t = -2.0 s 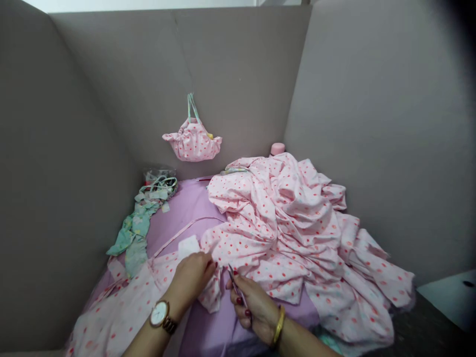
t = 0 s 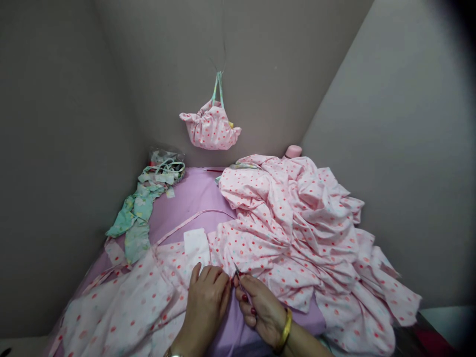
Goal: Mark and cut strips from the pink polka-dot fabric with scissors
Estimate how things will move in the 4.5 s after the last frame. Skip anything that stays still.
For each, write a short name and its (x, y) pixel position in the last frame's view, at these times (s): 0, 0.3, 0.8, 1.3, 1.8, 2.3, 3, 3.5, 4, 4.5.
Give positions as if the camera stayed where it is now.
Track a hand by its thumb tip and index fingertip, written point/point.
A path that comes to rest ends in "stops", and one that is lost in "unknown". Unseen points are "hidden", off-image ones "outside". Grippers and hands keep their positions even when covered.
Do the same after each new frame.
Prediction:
small purple thread snips: (242, 285) (242, 283) (242, 282) (242, 281) (241, 282) (241, 279) (239, 273) (238, 272) (238, 269) (237, 268)
right hand: (240, 278)/(237, 284) (240, 274)/(235, 281) (240, 273)/(235, 281) (240, 271)/(235, 280) (238, 272)/(235, 279) (239, 269)/(234, 277) (236, 264)/(233, 274) (234, 259)/(233, 268) stops

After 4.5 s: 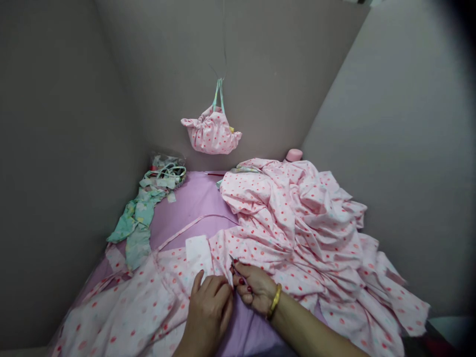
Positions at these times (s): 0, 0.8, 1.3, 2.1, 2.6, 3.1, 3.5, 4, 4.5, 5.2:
small purple thread snips: (239, 275) (239, 274) (238, 272) (239, 269) (249, 270) (267, 283) (271, 293) (273, 293) (271, 291) (270, 289)
pink polka-dot fabric piece: (210, 265) (210, 264) (209, 265) (220, 270) (220, 259) (233, 257) (239, 263) (242, 267) stops
left hand: (227, 293)/(234, 296) (228, 294)/(235, 296) (228, 295)/(235, 295) (221, 242)/(221, 235) (232, 226)/(222, 234) (239, 225)/(232, 228) (246, 227)/(239, 229) (251, 230)/(242, 233) (251, 230)/(242, 234) (254, 229)/(246, 231)
right hand: (236, 263)/(234, 272) (235, 264)/(233, 271) (235, 262)/(231, 269) (237, 259)/(233, 267) (243, 258)/(242, 270) (269, 276)/(253, 286) (272, 282)/(255, 291) (280, 290)/(259, 298) (277, 290)/(255, 297) (277, 288)/(256, 292)

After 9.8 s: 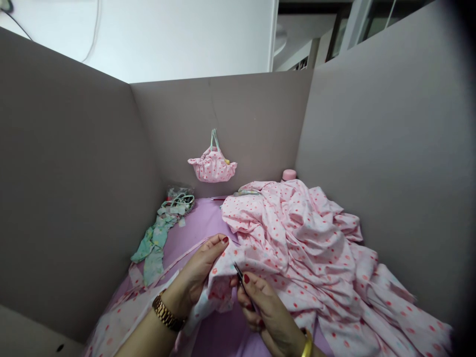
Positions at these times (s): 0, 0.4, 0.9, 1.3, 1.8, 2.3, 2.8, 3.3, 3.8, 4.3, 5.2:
pink polka-dot fabric piece: (222, 270) (221, 269) (221, 270) (222, 271) (224, 271) (225, 274) (225, 274) (226, 275) (230, 277) (230, 279) (223, 285)
left hand: (232, 241)/(230, 248) (233, 241)/(230, 248) (232, 240)/(231, 247) (232, 241)/(231, 247) (235, 241)/(233, 247) (237, 244)/(235, 252) (237, 244)/(235, 251) (235, 244)/(235, 252) (237, 249)/(238, 259) (238, 251)/(239, 261) (240, 273)/(238, 253)
right hand: (242, 275)/(233, 285) (241, 271)/(231, 282) (241, 273)/(232, 284) (242, 274)/(235, 286) (244, 274)/(233, 284) (242, 271)/(242, 289) (242, 273)/(242, 289) (247, 275)/(237, 287) (248, 274)/(237, 288) (247, 277)/(237, 288) (245, 278)/(246, 296)

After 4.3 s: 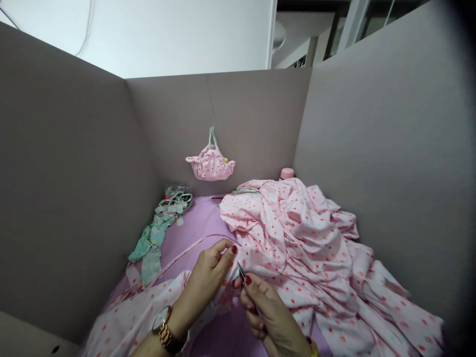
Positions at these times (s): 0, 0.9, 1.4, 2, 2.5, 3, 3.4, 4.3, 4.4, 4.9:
pink polka-dot fabric piece: (229, 278) (222, 284) (223, 284) stops
left hand: (237, 249)/(238, 259) (239, 271)/(237, 252) (240, 268)/(239, 244) (240, 268)/(242, 238) (234, 256)/(241, 234) (234, 254)/(243, 235) stops
right hand: (246, 276)/(236, 287) (244, 277)/(245, 294) (244, 278)/(246, 292) (244, 279)/(248, 297) stops

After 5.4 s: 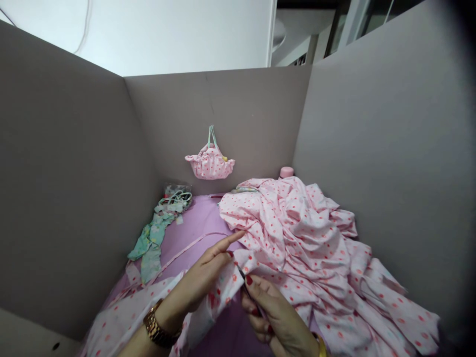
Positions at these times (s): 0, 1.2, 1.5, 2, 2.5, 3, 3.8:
small purple thread snips: (245, 280) (244, 279) (243, 280) (244, 282) (242, 282) (241, 280) (267, 263)
pink polka-dot fabric piece: (225, 282) (227, 288) (226, 291) (226, 295) (226, 294) (227, 294) (213, 280)
left hand: (231, 254)/(241, 233) (238, 278)/(244, 232) (238, 280)/(244, 233) (239, 285)/(244, 234) (240, 283)/(245, 237) (242, 282)/(246, 236) (203, 254)/(202, 227)
right hand: (245, 274)/(250, 294) (245, 277)/(248, 297) (245, 278)/(249, 297) (245, 278)/(248, 297) (244, 280)/(249, 299) (245, 277)/(249, 296) (263, 253)/(257, 256)

